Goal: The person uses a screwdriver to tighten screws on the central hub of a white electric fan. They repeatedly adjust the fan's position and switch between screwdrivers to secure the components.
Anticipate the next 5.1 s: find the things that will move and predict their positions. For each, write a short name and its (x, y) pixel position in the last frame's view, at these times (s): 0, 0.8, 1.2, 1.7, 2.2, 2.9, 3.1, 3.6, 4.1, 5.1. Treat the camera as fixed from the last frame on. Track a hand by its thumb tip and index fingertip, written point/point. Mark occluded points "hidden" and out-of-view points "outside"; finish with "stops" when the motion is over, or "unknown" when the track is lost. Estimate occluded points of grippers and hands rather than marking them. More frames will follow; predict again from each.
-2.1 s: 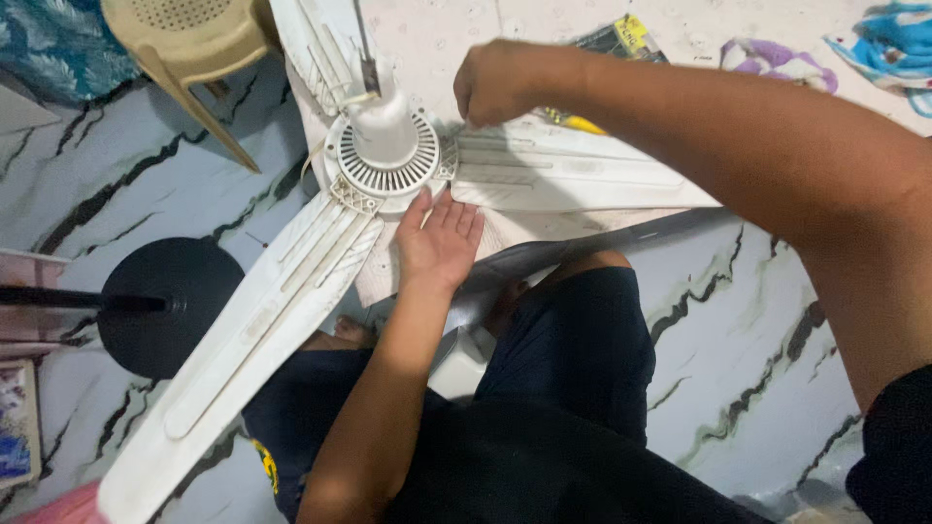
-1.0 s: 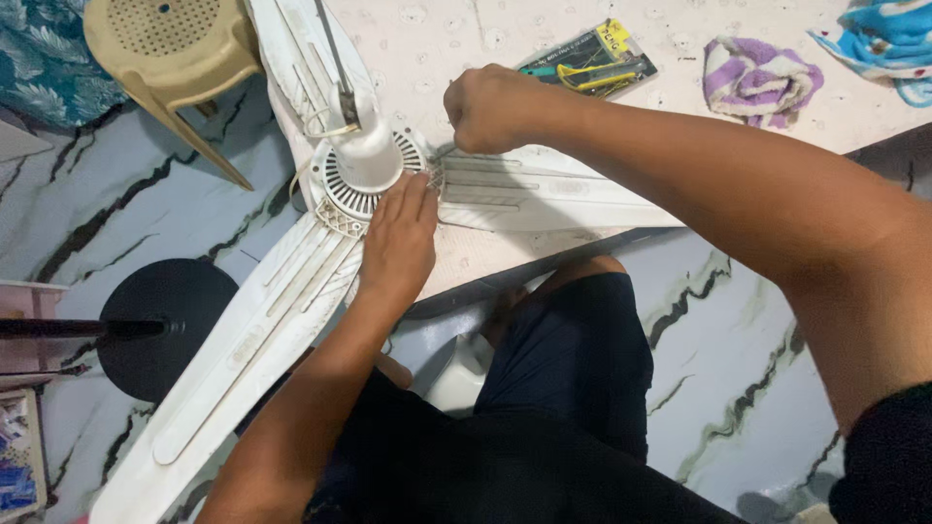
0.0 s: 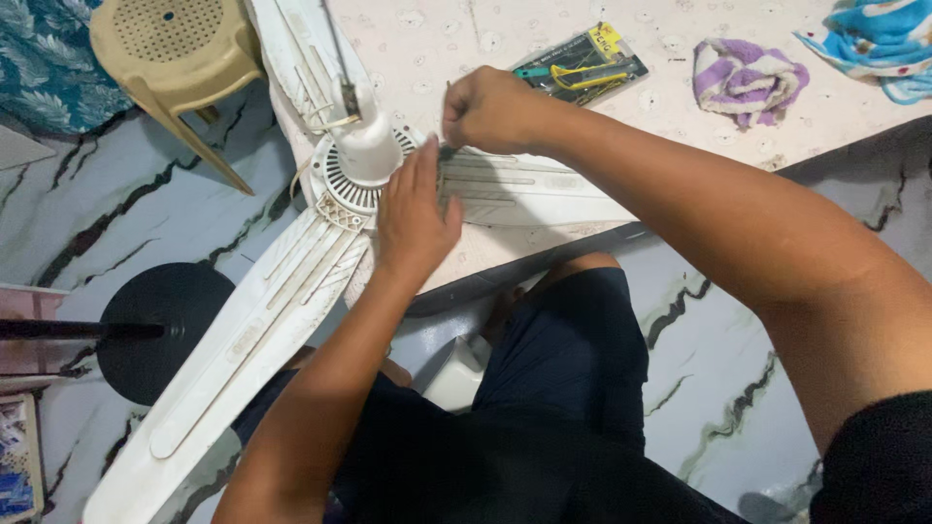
dark gray-handled screwdriver: (447, 150) (398, 157) (395, 156) (446, 143) (502, 157) (531, 143) (524, 152) (508, 172) stops
green and black screwdriver: (533, 73) (533, 73) (533, 73) (533, 73) (533, 73) (533, 73) (533, 73) (539, 69) (548, 64) (474, 124)
black and yellow tool blister pack: (580, 68) (580, 68) (580, 68) (580, 68) (580, 68) (580, 68) (580, 68) (594, 60) (600, 54) (565, 58)
left hand: (453, 196)/(430, 137) (420, 174)/(411, 157) (418, 171)/(409, 156) (450, 172)/(447, 160) (502, 175)/(505, 154) (530, 125)/(514, 109) (534, 118)/(523, 106) (524, 101)/(521, 88) (530, 95)/(526, 61) (448, 137)/(442, 125)
right hand: (452, 139)/(452, 134) (561, 144)/(585, 125) (566, 144)/(574, 138) (455, 174)/(455, 146) (513, 158)/(535, 108) (542, 152)/(549, 120) (533, 157)/(544, 116) (543, 132)/(559, 98) (543, 130)/(552, 89) (543, 114)/(546, 93)

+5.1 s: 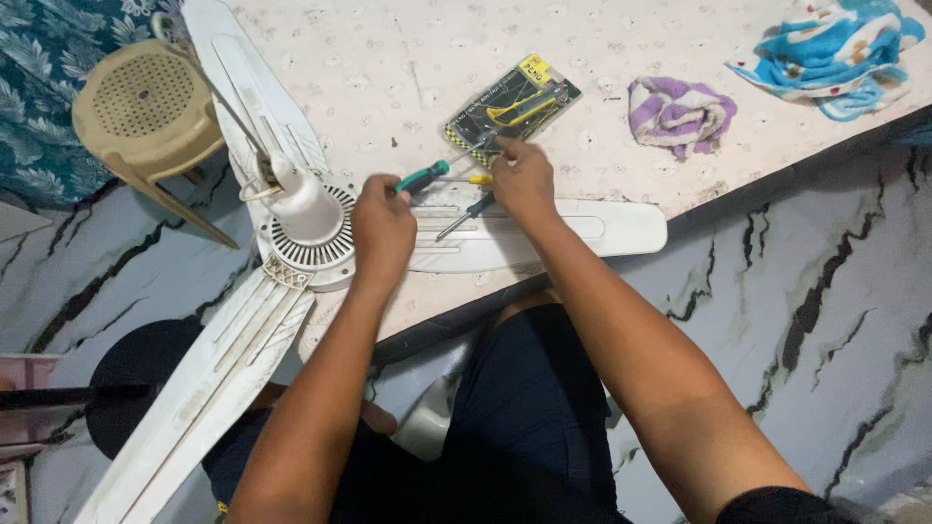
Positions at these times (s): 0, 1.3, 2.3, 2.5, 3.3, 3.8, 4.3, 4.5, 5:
white three-blade electric fan: (310, 227) (310, 227) (310, 227) (310, 227) (310, 227) (310, 227) (310, 227) (310, 227) (328, 238)
dark gray-handled screwdriver: (469, 214) (479, 219) (460, 190) (443, 187) (436, 202) (440, 196) (423, 194) (406, 198) (385, 229)
green and black screwdriver: (424, 178) (405, 247) (437, 199) (427, 195) (418, 180) (408, 171) (381, 183) (381, 183) (376, 197)
left hand: (402, 191)/(397, 180) (393, 269)/(387, 247) (439, 220)/(423, 199) (429, 217)/(415, 203) (418, 195)/(406, 176) (400, 181)/(399, 152) (399, 215)/(403, 194) (402, 240)/(400, 222) (401, 261)/(395, 241)
right hand: (497, 161)/(499, 141) (444, 231)/(451, 206) (470, 215)/(464, 194) (474, 210)/(469, 194) (498, 202)/(494, 193) (516, 189)/(518, 172) (479, 192)/(483, 187) (466, 190)/(477, 181) (403, 198)/(391, 180)

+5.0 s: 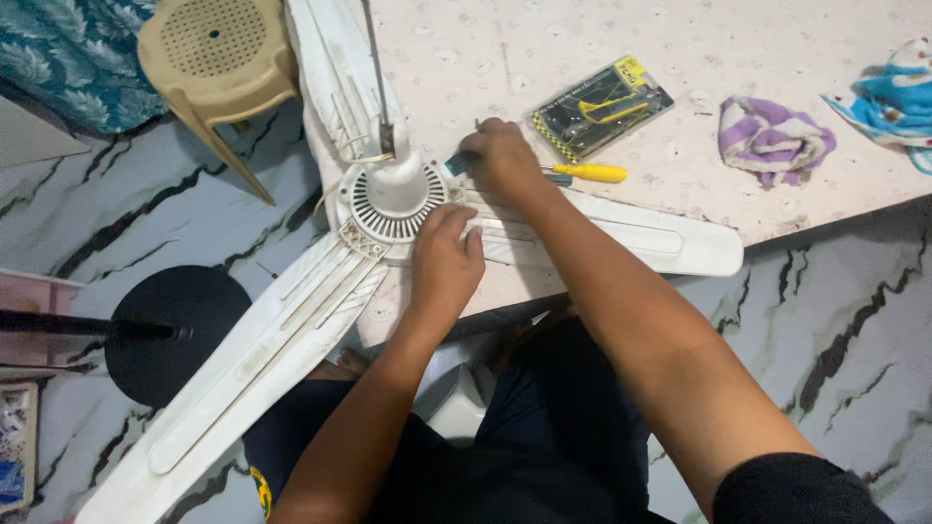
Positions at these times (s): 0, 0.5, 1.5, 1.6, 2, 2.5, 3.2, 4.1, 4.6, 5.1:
green and black screwdriver: (460, 162) (553, 157) (506, 152) (506, 152) (504, 145) (500, 140) (502, 129) (474, 162) (471, 168) (471, 172)
left hand: (474, 232)/(471, 211) (449, 171)/(451, 152) (444, 226)/(441, 204) (444, 224)/(441, 202) (447, 224)/(443, 203) (448, 225)/(444, 202) (439, 217)/(426, 204) (446, 175)/(382, 138) (454, 185)/(444, 136) (476, 249)/(448, 193)
right hand: (471, 169)/(463, 149) (540, 166)/(581, 114) (506, 155)/(523, 114) (506, 153)/(520, 114) (503, 148)/(519, 109) (494, 142)/(514, 105) (491, 133)/(514, 115) (507, 155)/(500, 147) (481, 159)/(493, 168) (501, 174)/(513, 176)

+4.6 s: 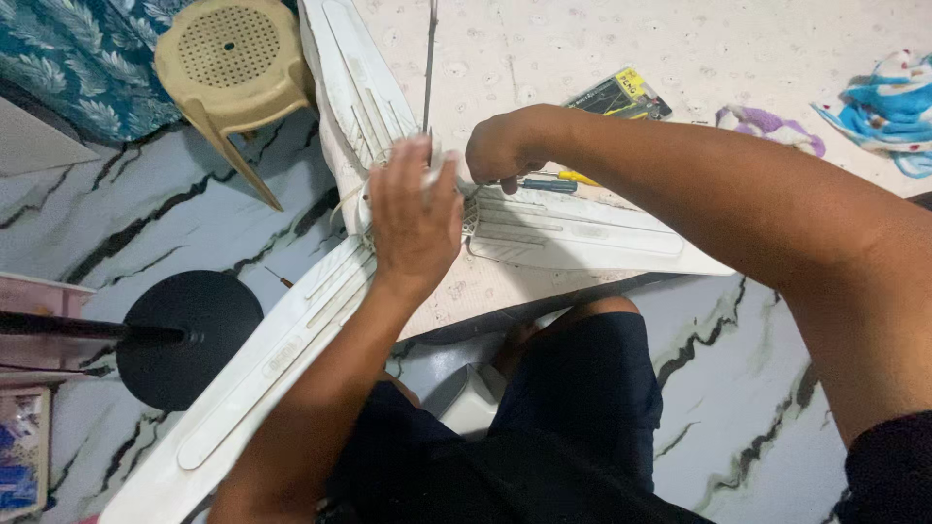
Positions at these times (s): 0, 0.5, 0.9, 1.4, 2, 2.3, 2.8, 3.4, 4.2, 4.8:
white three-blade electric fan: (408, 204) (416, 202) (422, 207) (423, 210) (432, 220) stops
left hand: (460, 202)/(452, 157) (478, 261)/(451, 206) (470, 256)/(454, 219) (470, 264)/(462, 236) (473, 275)/(465, 251) (472, 271)/(470, 243) (464, 277)/(452, 268) (466, 266)/(460, 242) (469, 270)/(466, 245) (472, 271)/(463, 241)
right hand: (485, 175)/(496, 182) (504, 188)/(515, 190) (501, 188)/(513, 185) (494, 196)/(510, 196) (493, 199)/(497, 201) (500, 205)/(500, 203) (483, 213)/(495, 209) (496, 198)/(522, 203) (498, 202)/(505, 201) (495, 202)/(504, 200)

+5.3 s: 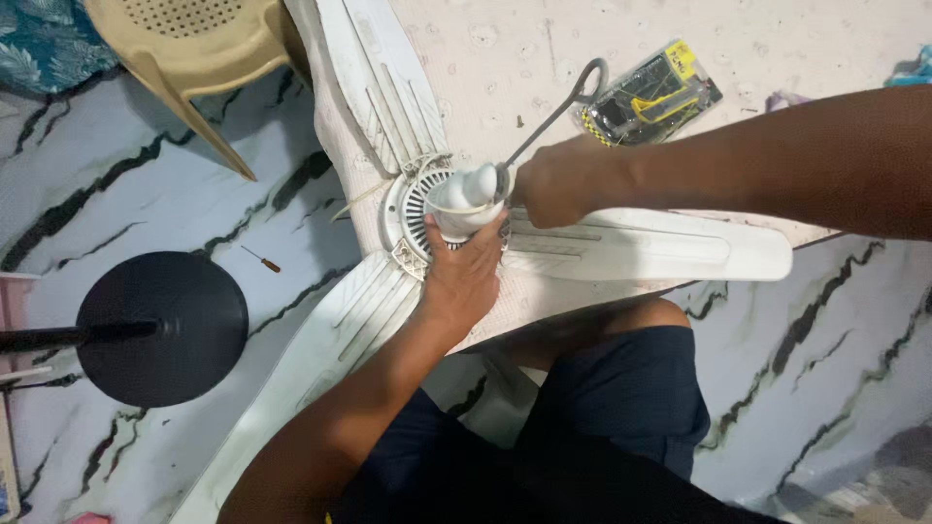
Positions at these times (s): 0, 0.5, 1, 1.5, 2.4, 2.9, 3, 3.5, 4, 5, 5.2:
white three-blade electric fan: (449, 213) (452, 209) (450, 212) (448, 212) (450, 221) (446, 226) (446, 226) (446, 226) (457, 227) (464, 229) (464, 225)
dark gray-handled screwdriver: (618, 243) (618, 243) (618, 243) (618, 243) (587, 276) (573, 291) (562, 281) (601, 308) (643, 278) (620, 264) (632, 280)
green and black screwdriver: hidden hidden (527, 194) (573, 170) (578, 167) stops
left hand: (496, 269)/(492, 238) (493, 269)/(488, 241) (496, 271)/(492, 225) (496, 271)/(500, 220) (510, 243)/(516, 205) (518, 222)/(512, 219) (512, 234)/(502, 218) (523, 243)/(519, 232) (493, 264)/(497, 222) (490, 258)/(471, 241) (470, 219)/(412, 189)
right hand: (550, 204)/(536, 208) (544, 214)/(557, 211) (549, 179)/(550, 182) (575, 185)/(568, 166) (526, 170)/(528, 164) (526, 195)/(513, 184) (525, 238)/(514, 224) (570, 247)/(568, 239) (586, 177)/(590, 166) (573, 178)/(570, 161) (578, 186)/(577, 169)

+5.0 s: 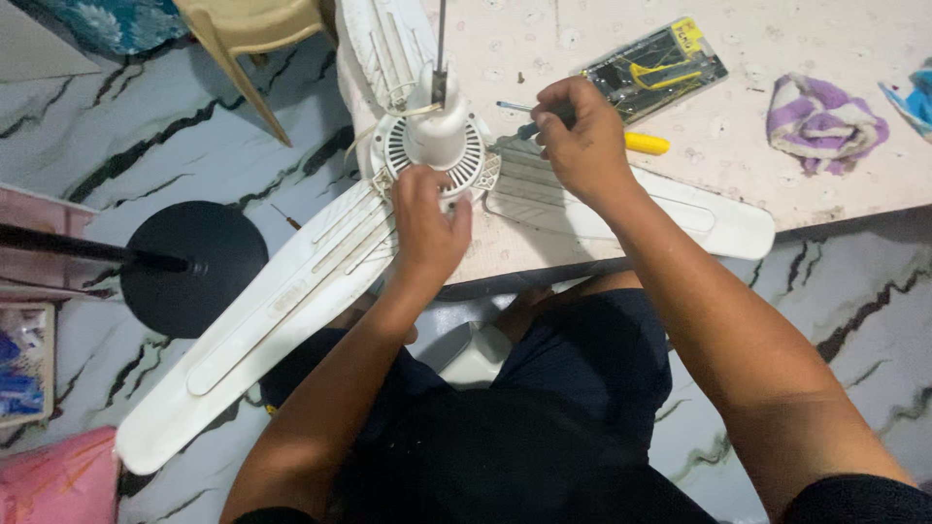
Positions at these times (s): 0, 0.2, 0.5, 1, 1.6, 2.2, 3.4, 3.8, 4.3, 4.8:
white three-blade electric fan: (434, 151) (436, 151) (438, 150) (438, 156) (486, 153) (475, 148) (469, 154) (472, 149) (474, 145) (475, 135)
dark gray-handled screwdriver: (529, 131) (530, 135) (541, 151) (589, 196) (601, 219) (525, 230) (425, 216) (404, 200) (395, 198) (376, 191)
left hand: (465, 196)/(446, 173) (447, 155)/(394, 118) (484, 140)/(420, 89) (462, 128)/(413, 83) (514, 129)/(472, 81) (404, 177)/(390, 159) (444, 211)/(418, 187) (453, 223)/(427, 183) (457, 218)/(427, 186) (456, 205)/(433, 170)
right hand: (543, 116)/(542, 101) (545, 122)/(545, 106) (545, 137)/(544, 128) (591, 181)/(590, 169) (602, 197)/(600, 186) (545, 200)/(542, 191) (476, 215)/(478, 190) (463, 200)/(463, 180) (470, 205)/(461, 187) (466, 189)/(448, 185)

